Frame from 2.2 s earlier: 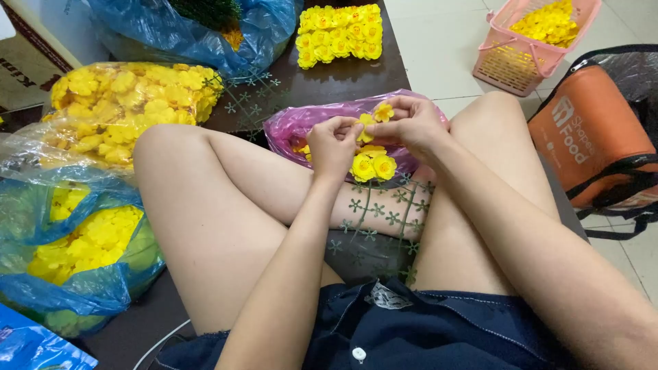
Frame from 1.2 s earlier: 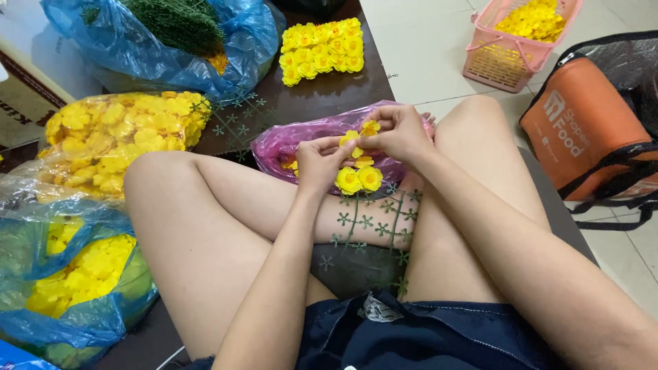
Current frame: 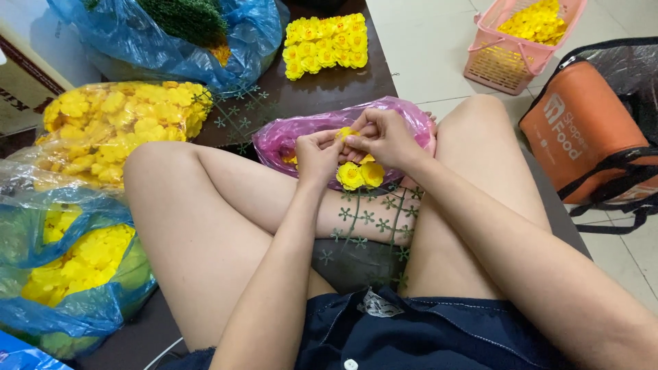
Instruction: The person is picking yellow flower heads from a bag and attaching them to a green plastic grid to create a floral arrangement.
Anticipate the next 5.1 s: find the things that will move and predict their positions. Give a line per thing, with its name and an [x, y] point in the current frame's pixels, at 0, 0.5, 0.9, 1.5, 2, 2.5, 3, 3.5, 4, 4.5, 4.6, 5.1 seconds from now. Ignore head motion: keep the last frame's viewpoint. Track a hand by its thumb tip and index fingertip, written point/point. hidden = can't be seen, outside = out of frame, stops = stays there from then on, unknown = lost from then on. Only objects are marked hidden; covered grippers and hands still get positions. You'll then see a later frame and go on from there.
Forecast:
layered yellow flower head: [347, 134] [346, 135] [347, 135] [350, 134] [350, 134] [354, 131] [355, 128] [372, 123] [365, 118] [381, 110] [389, 109] [389, 110]
yellow petal layer: hidden hidden hidden hidden hidden hidden hidden hidden hidden hidden [342, 161] [360, 150]
left hand: [339, 136]/[341, 128] [342, 133]/[343, 126] [344, 133]/[345, 125] [344, 134]/[347, 124] [344, 140]/[345, 125] [347, 140]/[344, 126] [342, 137]/[336, 126] [352, 172]/[356, 158] [350, 172]/[358, 158] [347, 167]/[356, 155] [346, 166]/[355, 153] [355, 151]/[355, 140]
right hand: [350, 140]/[350, 132] [353, 144]/[354, 133] [351, 140]/[353, 129] [353, 139]/[356, 131] [352, 142]/[358, 134] [349, 137]/[363, 115] [349, 126]/[342, 121] [366, 121]/[358, 114] [364, 120]/[366, 109] [375, 112]/[379, 109] stops

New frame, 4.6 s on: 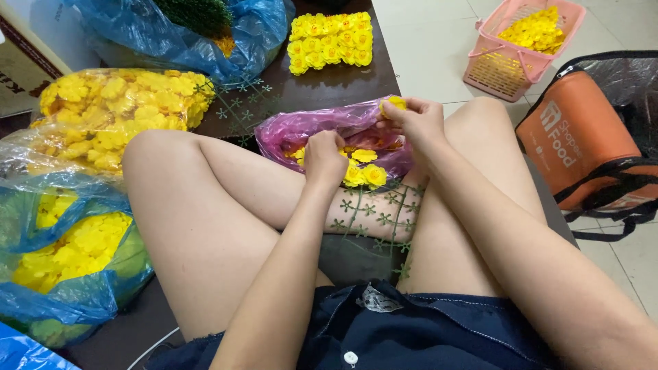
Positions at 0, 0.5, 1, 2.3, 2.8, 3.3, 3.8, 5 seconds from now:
layered yellow flower head: [393, 105] [393, 105] [379, 111] [379, 97] [358, 121] [368, 115] [381, 116] [363, 121]
yellow petal layer: [342, 155] [361, 145] [350, 132] [349, 128] [337, 128] [350, 140] [338, 128] [340, 134]
left hand: [347, 160]/[356, 148] [356, 146]/[357, 134] [344, 130]/[336, 128] [350, 132]/[342, 133] [347, 131]/[338, 134] [362, 147]/[350, 149] [346, 131]/[338, 137] [350, 134]/[343, 133]
right hand: [384, 105]/[387, 103] [380, 104]/[385, 105] [363, 117]/[371, 108] [357, 123]/[370, 87] [345, 146]/[348, 115] [351, 131]/[361, 111] [369, 132]/[379, 113] [349, 138]/[357, 120]

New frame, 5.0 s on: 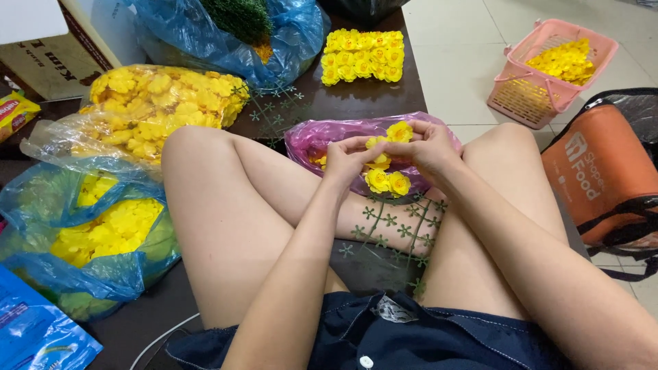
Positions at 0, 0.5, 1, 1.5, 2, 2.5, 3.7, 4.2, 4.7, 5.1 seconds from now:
green plastic grid with yellow flowers: [390, 226] [390, 226] [390, 226] [390, 226] [390, 226] [390, 226] [390, 226] [389, 228] [380, 215] [378, 215]
layered yellow flower head: [399, 133] [384, 140] [374, 146] [377, 144] [382, 143] [381, 137] [389, 132] [397, 140] [367, 161] [368, 167]
left hand: [386, 144]/[377, 142] [365, 147]/[358, 143] [367, 139]/[369, 138] [368, 146]/[374, 136] [372, 145]/[375, 135] [367, 136]/[369, 137] [375, 138]/[367, 133] [379, 204]/[363, 199] [355, 179]/[359, 173] [354, 179]/[360, 168]
right hand: [384, 147]/[392, 131] [379, 140]/[377, 136] [377, 157]/[379, 147] [380, 154]/[383, 144] [381, 147]/[389, 137] [378, 141]/[386, 126] [387, 131]/[394, 122] [399, 137]/[399, 133] [365, 164]/[371, 160] [367, 166]/[373, 168]

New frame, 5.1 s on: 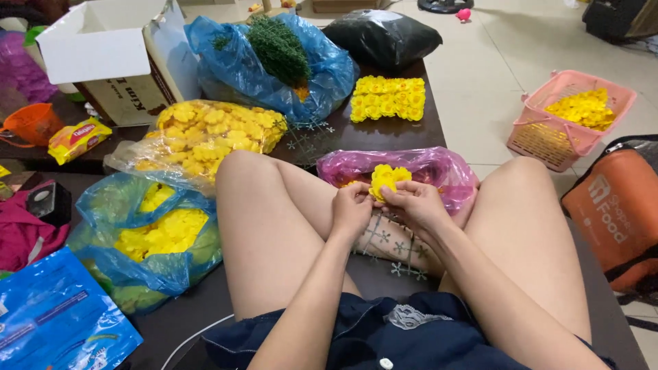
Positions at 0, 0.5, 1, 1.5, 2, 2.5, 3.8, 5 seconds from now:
green plastic grid with yellow flowers: [391, 234] [388, 229] [384, 229] [388, 230] [387, 230] [388, 213] [397, 255] [402, 254]
layered yellow flower head: [382, 188] [380, 194] [381, 194] [382, 195] [381, 196] [366, 178] [368, 235] [378, 230]
left hand: [370, 200]/[376, 190] [371, 197]/[377, 187] [370, 199]/[375, 193] [368, 198]/[372, 188] [370, 197]/[370, 189] [359, 180]/[360, 172] [368, 200]/[367, 208] [371, 199]/[372, 207]
right hand: [382, 187]/[387, 190] [382, 190]/[389, 190] [383, 194]/[389, 195] [378, 198]/[390, 198] [377, 197]/[389, 199] [425, 172]/[461, 183] [400, 187]/[399, 187] [421, 197]/[422, 191]

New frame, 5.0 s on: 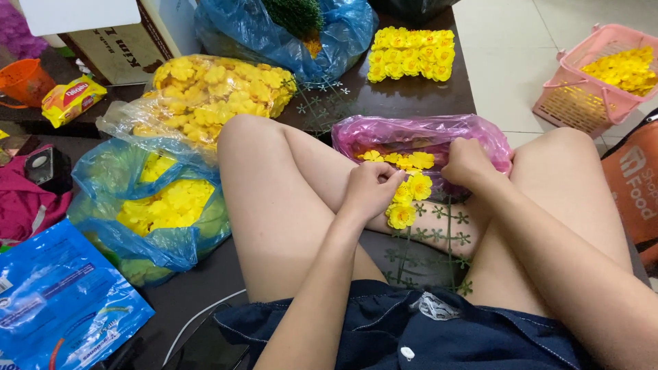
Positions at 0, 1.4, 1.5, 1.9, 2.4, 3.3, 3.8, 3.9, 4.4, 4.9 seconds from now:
small yellow petal layer: [372, 157] [372, 157] [372, 157] [372, 157] [372, 157] [393, 143] [404, 135] [405, 141] [420, 157] [428, 158]
tiny orange flower center: hidden [430, 173] [427, 172] [419, 166] [442, 154] [462, 147] [456, 146] [444, 148] [427, 155] hidden
left hand: [401, 173]/[400, 182] [421, 171]/[425, 156] [416, 168]/[420, 154] [414, 165]/[406, 141] [418, 173]/[417, 169] [392, 154]/[394, 154] [401, 141]/[384, 129] [398, 145]/[382, 136] [414, 160]/[405, 148] [421, 164]/[418, 143]
right hand: [451, 170]/[452, 163] [426, 181]/[432, 171] [420, 179]/[428, 169] [421, 170]/[421, 163] [444, 149]/[445, 146] [455, 148]/[465, 143] [452, 145]/[456, 137] [447, 148]/[444, 139] [427, 159]/[429, 152] [436, 159]/[436, 153]

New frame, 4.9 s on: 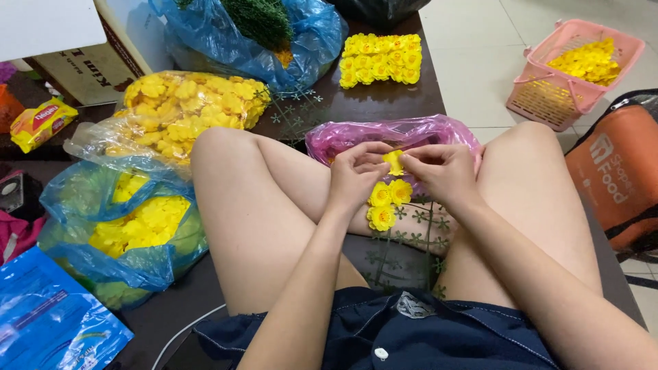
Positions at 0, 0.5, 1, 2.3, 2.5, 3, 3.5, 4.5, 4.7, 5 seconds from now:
small yellow petal layer: [394, 162] [390, 167] [389, 167] [390, 165] [388, 167] [406, 157] [384, 162] [390, 161] [392, 161] [400, 159]
left hand: [390, 168]/[387, 147] [392, 154]/[392, 161] [389, 152]/[388, 153] [383, 171]/[390, 167] [378, 172]/[384, 169] [372, 162]/[374, 164] [373, 159]/[364, 146] [382, 161]/[378, 146] [384, 162]/[379, 145] [386, 160]/[382, 142]
right hand: [403, 162]/[403, 157] [392, 164]/[387, 159] [394, 163]/[388, 154] [402, 156]/[401, 156] [400, 156]/[400, 157] [414, 149]/[415, 151] [397, 166]/[397, 152] [390, 167]/[393, 160] [387, 170]/[394, 160] [389, 172]/[403, 132]

